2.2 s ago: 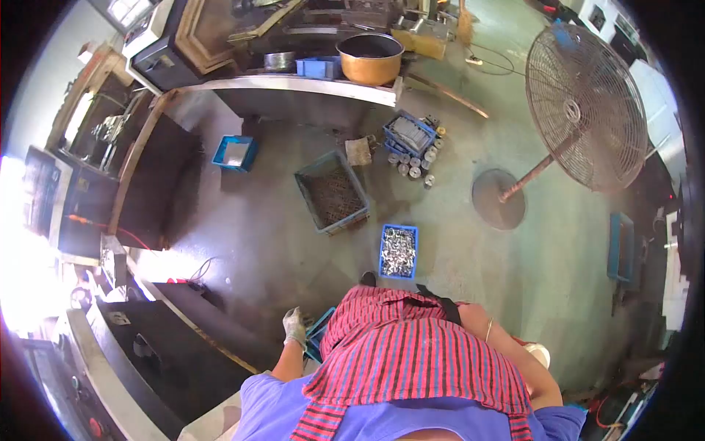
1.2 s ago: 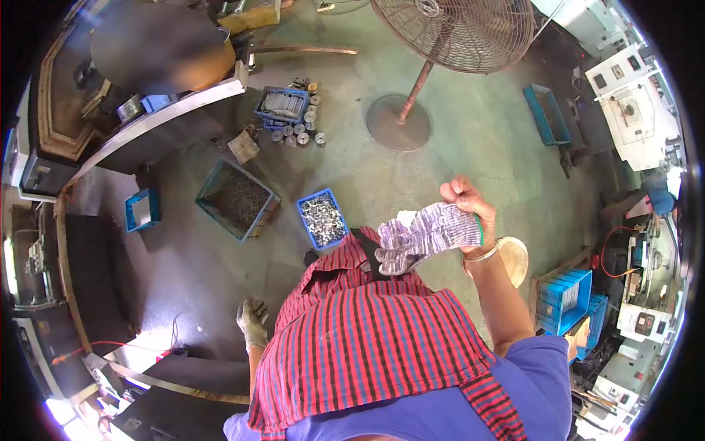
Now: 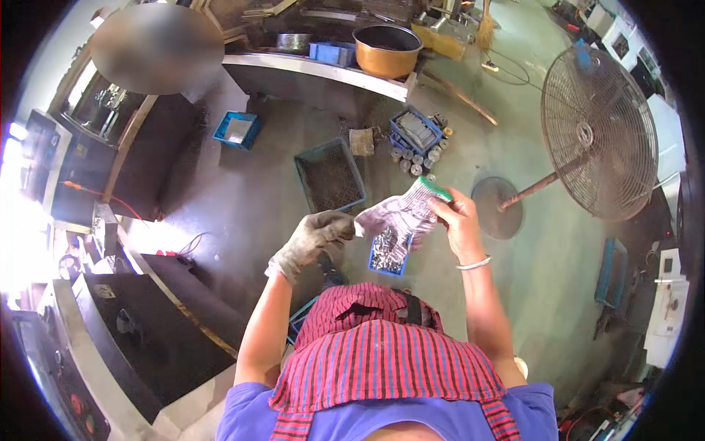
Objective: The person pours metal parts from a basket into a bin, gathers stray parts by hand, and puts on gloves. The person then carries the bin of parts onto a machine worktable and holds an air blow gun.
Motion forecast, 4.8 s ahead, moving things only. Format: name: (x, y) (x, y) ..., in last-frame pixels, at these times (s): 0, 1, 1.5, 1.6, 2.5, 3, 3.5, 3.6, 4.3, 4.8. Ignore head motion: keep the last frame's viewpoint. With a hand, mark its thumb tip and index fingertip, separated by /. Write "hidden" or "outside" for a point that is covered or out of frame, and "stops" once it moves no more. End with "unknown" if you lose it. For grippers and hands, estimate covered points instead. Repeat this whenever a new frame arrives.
purple knit glove with green cuff: (402, 215) (192, 189) (188, 115) (185, 105) (229, 53) (239, 49) (242, 51) (243, 51) (244, 48) (246, 38)
clear plastic glove: hidden outside outside outside outside outside outside outside outside (251, 35)
left hand: (345, 223)/(351, 224) (183, 184)/(190, 187) (179, 117)/(184, 117) (177, 106)/(182, 105) (222, 52)/(225, 53) (234, 47)/(237, 48) (236, 52)/(240, 47) (237, 51)/(241, 49) (238, 47)/(241, 46) (243, 37)/(244, 37)
right hand: (435, 201)/(431, 196) (191, 178)/(187, 177) (221, 72)/(221, 74) (227, 57)/(227, 58) outside outside outside outside outside (241, 32)/(247, 28)

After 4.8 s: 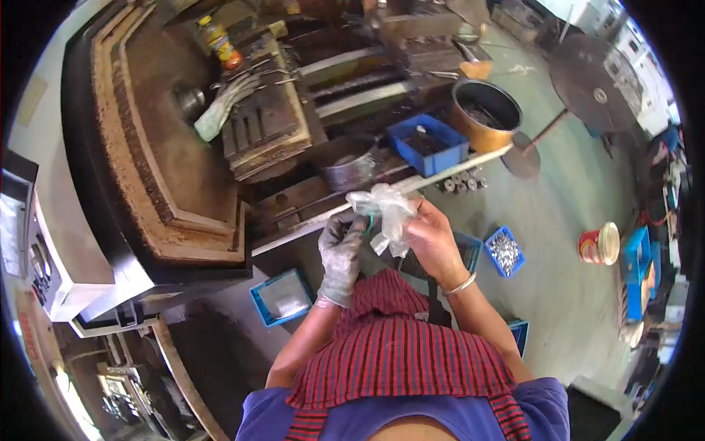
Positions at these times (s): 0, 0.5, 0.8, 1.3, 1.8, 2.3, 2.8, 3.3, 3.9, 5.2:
purple knit glove with green cuff: (370, 224) (423, 290) (415, 293) (394, 296) (406, 296) (421, 295) (439, 294) (430, 303) (423, 288) (435, 312)
clear plastic glove: (386, 213) (446, 249) (444, 263) (418, 266) (408, 280) (406, 282) (466, 284) (450, 287) (444, 284) (433, 252)
left hand: (358, 224)/(359, 223) (432, 255)/(432, 243) (415, 253)/(415, 255) (388, 260)/(391, 254) (392, 269)/(396, 263) (385, 265)/(389, 265) (459, 251)/(453, 248) (446, 261)/(441, 271) (431, 247)/(429, 247) (456, 289)/(453, 280)
right hand: (407, 227)/(402, 210) (462, 265)/(464, 251) (528, 260)/(526, 247) unknown

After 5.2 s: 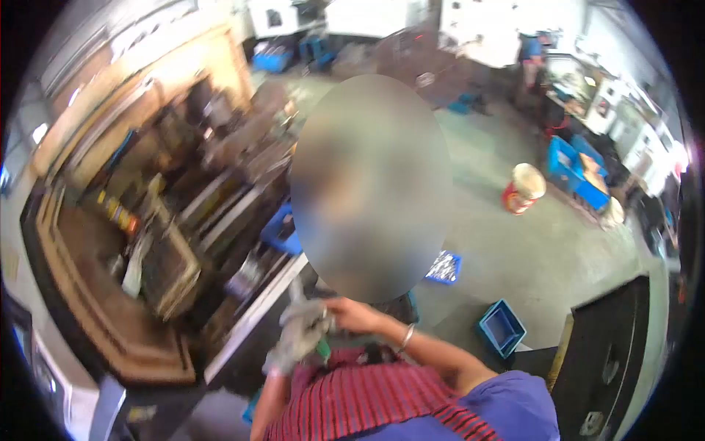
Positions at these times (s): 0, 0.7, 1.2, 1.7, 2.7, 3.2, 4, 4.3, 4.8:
purple knit glove with green cuff: (324, 349) (339, 346) (349, 347) (351, 339) (325, 309) (328, 317) (325, 316) (324, 315) (326, 310)
clear plastic glove: (302, 306) (328, 287) (335, 281) (364, 255) hidden hidden hidden hidden hidden
left hand: (327, 323)/(326, 318) (345, 322)/(340, 321) (358, 319)/(355, 318) (359, 315)/(352, 307) (327, 313)/(326, 306) (333, 323)/(331, 308) (331, 327)/(325, 306) (327, 320)/(324, 301) (328, 319)/(330, 313)
right hand: (331, 319)/(316, 307) (321, 290)/(313, 285) (320, 266)/(310, 265) (357, 235)/(356, 220) (327, 300)/(327, 296) (328, 304)/(329, 300) (336, 315)/(325, 298) (339, 320)/(322, 295) (332, 337)/(319, 327)

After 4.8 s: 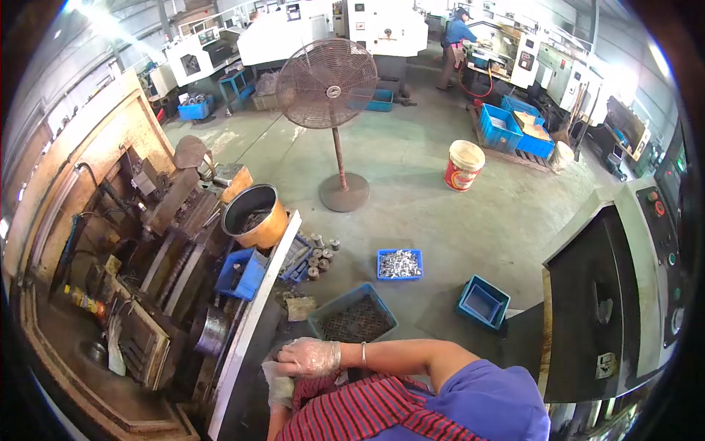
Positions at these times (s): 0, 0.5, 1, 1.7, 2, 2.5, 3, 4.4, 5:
purple knit glove with green cuff: (285, 346) (285, 341) (284, 334) (263, 328) (264, 335) (282, 323) (282, 312) (302, 319) hidden
left hand: (290, 355)/(290, 348) (286, 350)/(282, 336) (288, 350)/(282, 333) (299, 338)/(291, 325) (302, 341)/(294, 328) (307, 356)/(302, 343) (290, 345)/(277, 334) (320, 360)/(317, 361) (280, 372)/(273, 369)
right hand: (295, 371)/(279, 365) (306, 369)/(305, 364) (313, 361)/(317, 358) (280, 336)/(275, 331) (272, 329)/(259, 331) (273, 309)/(265, 306) (274, 297)/(267, 282) (306, 296)/(292, 293) (278, 288)/(271, 285)

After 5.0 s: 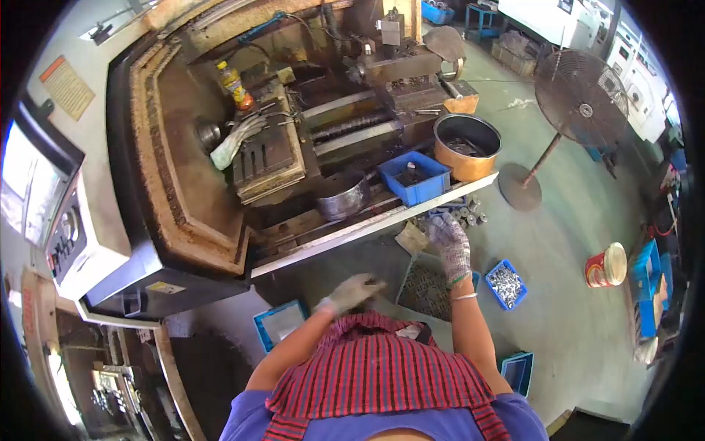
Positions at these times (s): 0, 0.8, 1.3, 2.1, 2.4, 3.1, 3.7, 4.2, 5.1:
large teal mesh basket: (432, 289) (432, 289) (432, 289) (432, 289) (432, 289) (450, 283) (565, 312) (560, 330) (560, 330)
blue bin of small metal parts: (506, 284) (506, 284) (506, 284) (506, 284) (506, 284) (506, 284) (506, 284) (506, 284) (519, 272)
left hand: (382, 289)/(374, 278) (283, 352)/(286, 354) (300, 367)/(300, 365) (362, 353)/(361, 349) (352, 353)/(351, 355) (407, 336)/(404, 338) (471, 310)/(468, 309) (496, 267)/(489, 265) (505, 261)/(501, 260)
right hand: (452, 225)/(446, 215) (443, 260)/(442, 257) (473, 327)/(469, 330) (494, 367)/(490, 371) (481, 314)/(487, 319) (474, 302)/(474, 303) (557, 336)/(556, 337) (531, 318)/(530, 320) (537, 284)/(536, 284)

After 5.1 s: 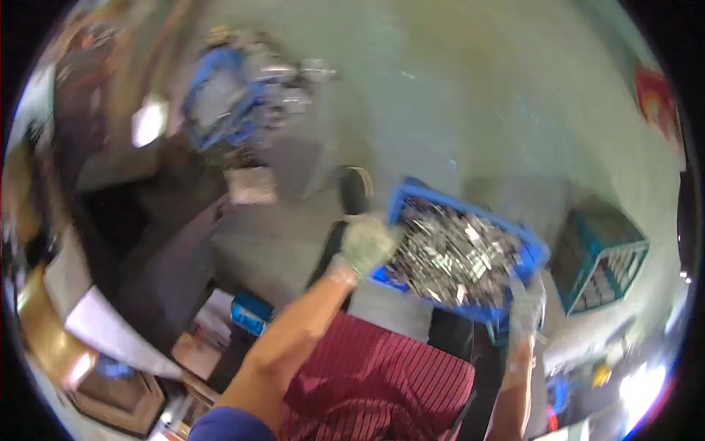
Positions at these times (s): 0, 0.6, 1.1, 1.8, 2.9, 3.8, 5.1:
blue bin of small metal parts: (454, 254) outside (234, 440) (222, 429) (191, 392) (185, 389) (185, 389)
left hand: (397, 236)/(387, 232) outside outside (235, 439)/(236, 438) (200, 402)/(203, 401) (208, 398)/(209, 396) outside
right hand: (516, 278)/(518, 264) outside (214, 433)/(213, 428) (204, 415)/(203, 413) (172, 376)/(172, 373) (180, 398)/(176, 397) (212, 371)/(211, 364)

